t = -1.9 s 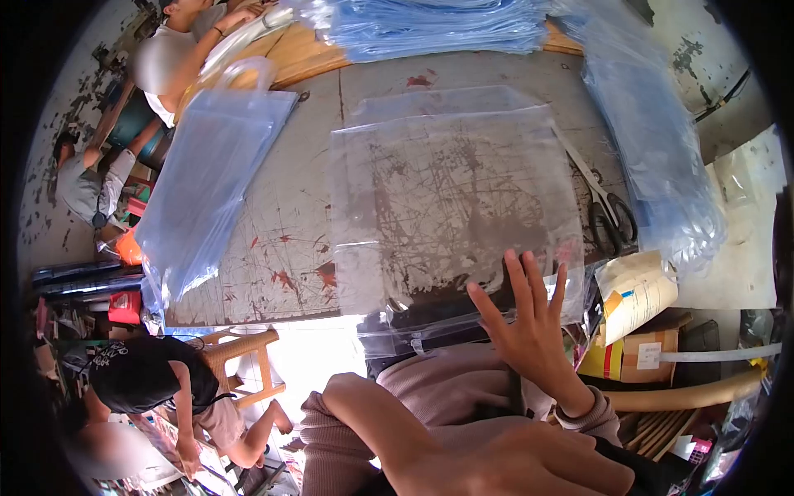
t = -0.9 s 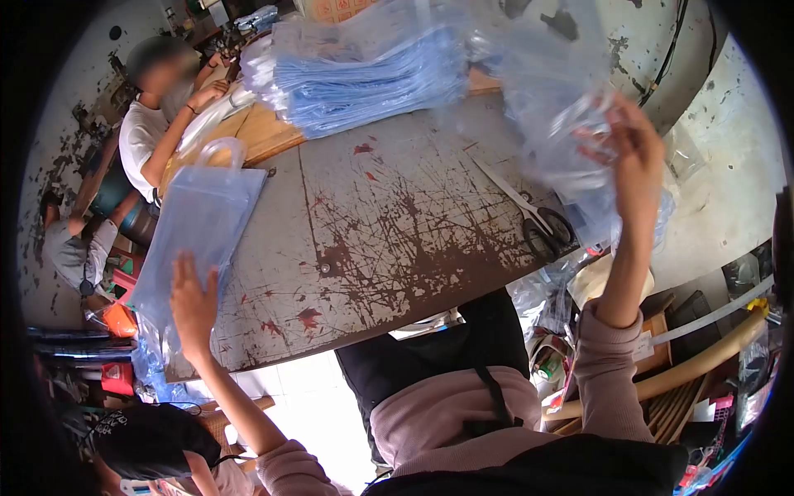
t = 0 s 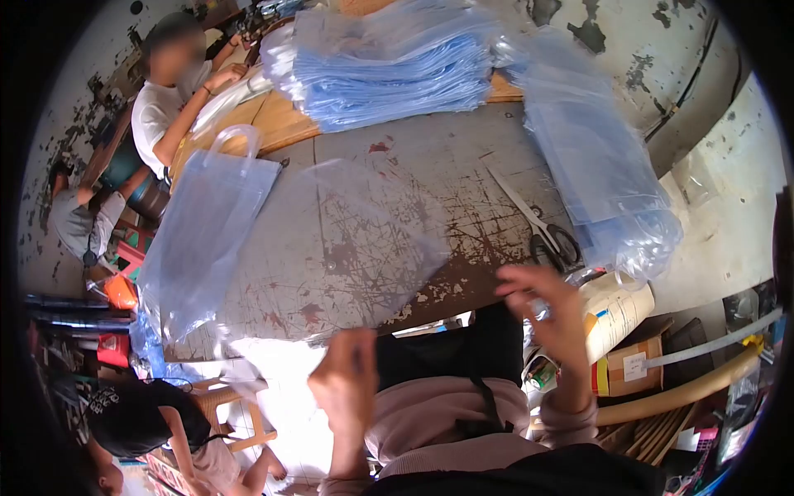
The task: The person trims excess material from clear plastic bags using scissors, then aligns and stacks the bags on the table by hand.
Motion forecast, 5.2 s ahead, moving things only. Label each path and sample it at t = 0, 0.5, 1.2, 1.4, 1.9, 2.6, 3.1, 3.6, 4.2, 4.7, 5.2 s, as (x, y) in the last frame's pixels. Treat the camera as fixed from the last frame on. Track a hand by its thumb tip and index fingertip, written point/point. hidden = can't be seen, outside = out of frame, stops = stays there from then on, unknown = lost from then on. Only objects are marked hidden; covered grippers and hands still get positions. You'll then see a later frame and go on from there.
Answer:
clear plastic bag with handles: (335, 260) (371, 243) (369, 211) (362, 218) (363, 217) (364, 216) (367, 232) (370, 234) (372, 237) (411, 220) (437, 200)
left hand: (361, 334)/(354, 338) (449, 293)/(441, 287) (427, 245)/(432, 242) (415, 244)/(418, 241) (402, 247)/(409, 245) (401, 245)/(409, 245) (471, 288)/(475, 242) unknown
right hand: (521, 293)/(515, 266) (470, 253)/(460, 233) (444, 246)/(439, 212) (456, 241)/(448, 221) (463, 233)/(461, 229) (460, 236)/(467, 238) (554, 224)/(559, 202) (565, 247)/(619, 229) (530, 242)/(560, 212) (520, 254)/(518, 245) (444, 293)/(454, 251)

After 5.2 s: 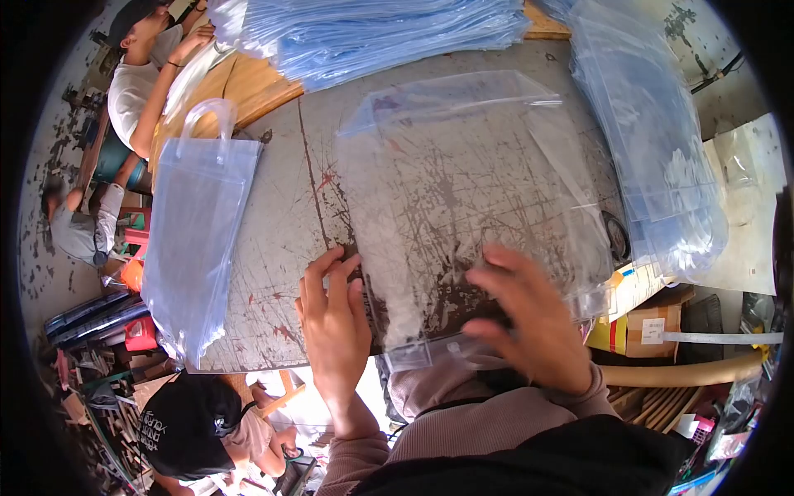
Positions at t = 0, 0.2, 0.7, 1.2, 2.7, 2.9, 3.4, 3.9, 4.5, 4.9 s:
clear plastic bag with handles: (474, 208) (475, 206) (484, 201) (494, 200) (489, 204) (489, 200) (470, 219) (474, 215) (485, 214) (486, 213)
left hand: (364, 285)/(348, 260) (382, 300)/(375, 278) (428, 296)/(412, 246) (404, 285)/(379, 243) (395, 285)/(392, 256) (386, 276)/(373, 236) (343, 218)/(337, 182) (327, 216)/(346, 196) (336, 216)/(360, 190) (299, 225)/(342, 221)
right hand: (478, 317)/(493, 266) (432, 351)/(446, 301) (461, 305)/(448, 265) (485, 285)/(477, 262) (502, 295)/(504, 280) (486, 329)/(491, 312) (504, 370)/(508, 359) (523, 371)/(521, 361) (530, 371)/(525, 362) (532, 370)/(525, 361)

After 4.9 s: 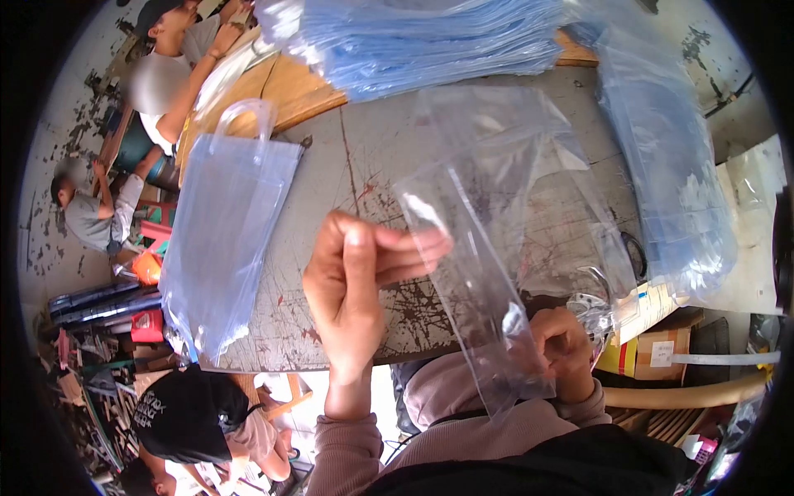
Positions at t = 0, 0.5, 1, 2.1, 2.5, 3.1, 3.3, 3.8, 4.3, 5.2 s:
clear plastic bag with handles: (519, 229) (494, 234) (540, 194) (662, 163) stops
clear plastic bag with handles: (226, 238) (226, 238) (226, 238) (234, 246) (298, 240) (418, 229) (427, 225) (430, 225) (437, 234) (455, 231)
clear plastic bag with handles: hidden hidden hidden hidden (286, 251) (400, 222) (403, 220) (400, 229) (405, 241) (414, 254)
left hand: (362, 227)/(398, 227) (409, 273)/(416, 240) (367, 274)/(356, 222) (267, 269)/(263, 247) (317, 300)/(314, 298) (480, 320)/(490, 289) (490, 321)/(505, 290) (484, 316)/(488, 286) (491, 338)/(518, 310) (451, 352)/(462, 310)
right hand: (554, 378)/(548, 369) (506, 418)/(482, 369) (656, 324)/(645, 276) (660, 290)/(663, 249) (604, 271)/(599, 247) (512, 267)/(547, 200) (520, 259)/(557, 197) (557, 243)/(550, 220) (571, 235)/(554, 215) (552, 283)/(583, 210)

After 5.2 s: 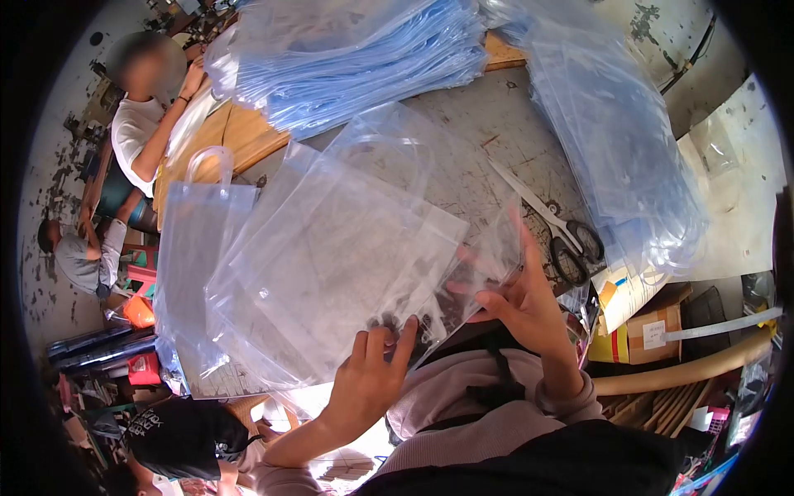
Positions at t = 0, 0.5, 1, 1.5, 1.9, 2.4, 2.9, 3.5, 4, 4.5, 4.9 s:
clear plastic bag with handles: (385, 248) (379, 234) (410, 232) (410, 228) (411, 230) (410, 233) (408, 242) (410, 244) (432, 238) (447, 231) (459, 231)
left hand: (409, 361)/(410, 321) (428, 344)/(415, 308) (478, 288)/(474, 277) (477, 285)/(473, 280) (479, 303)/(473, 295) (478, 289)/(479, 284) (479, 282)/(477, 282) (476, 276)/(476, 276) (450, 261)/(456, 249) (340, 201)/(337, 190) (396, 279)/(392, 240)
right hand: (487, 284)/(514, 209) (486, 285)/(499, 208) (477, 305)/(494, 220) (487, 307)/(486, 227) (485, 301)/(481, 239) (493, 297)/(482, 248) (499, 320)/(496, 302) (504, 315)/(508, 318) (535, 298)/(552, 257) (481, 319)/(479, 283) (440, 325)/(440, 282)

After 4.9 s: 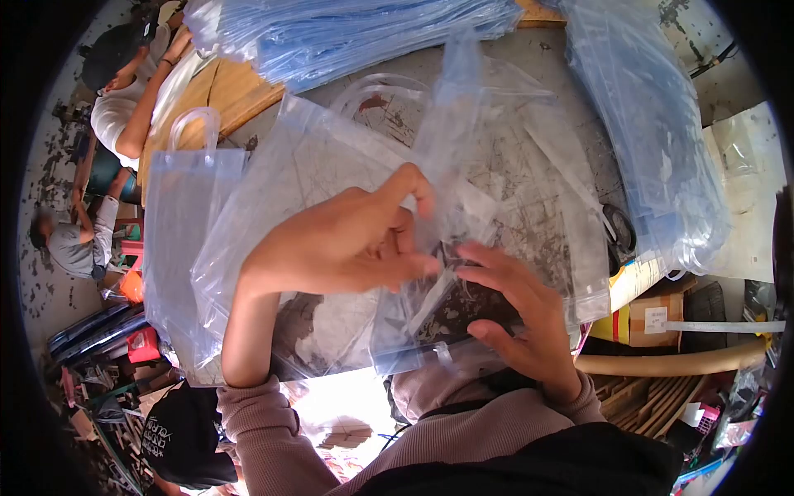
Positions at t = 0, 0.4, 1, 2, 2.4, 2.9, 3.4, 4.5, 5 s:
clear plastic bag with handles: (496, 211) (517, 212) (522, 214) (523, 216) (529, 213) (524, 208) (515, 207) (508, 220) (655, 174)
left hand: (418, 267)/(414, 218) (465, 270)/(455, 225) (482, 254)/(466, 223) (484, 249)/(454, 260) (464, 243)/(451, 239) (443, 233)/(446, 236) (415, 230)/(436, 231) (444, 255)/(451, 254) (470, 234)/(468, 188)
right hand: (466, 320)/(469, 270) (441, 304)/(446, 287) (457, 291)/(468, 271) (489, 261)/(472, 280) (510, 261)/(497, 286) (525, 259)/(509, 281) (520, 251)/(507, 274) (473, 371)/(461, 318) (722, 328)/(721, 262)

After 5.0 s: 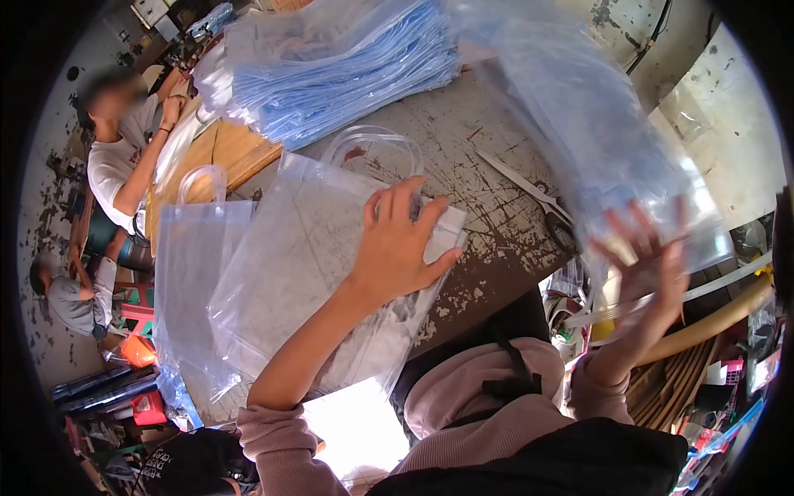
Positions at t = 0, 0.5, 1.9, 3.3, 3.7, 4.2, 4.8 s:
clear plastic bag with handles: (602, 161) (683, 126) (589, 129) stops
clear plastic bag with handles: (337, 279) (335, 284) (435, 274) (413, 258) (416, 261) (415, 256) (421, 261)
left hand: (447, 242)/(439, 205) (442, 252)/(438, 207) (412, 220)/(406, 185) (413, 235)/(420, 239) (347, 239)/(356, 224) (334, 224)/(341, 213) (387, 237)/(393, 222)

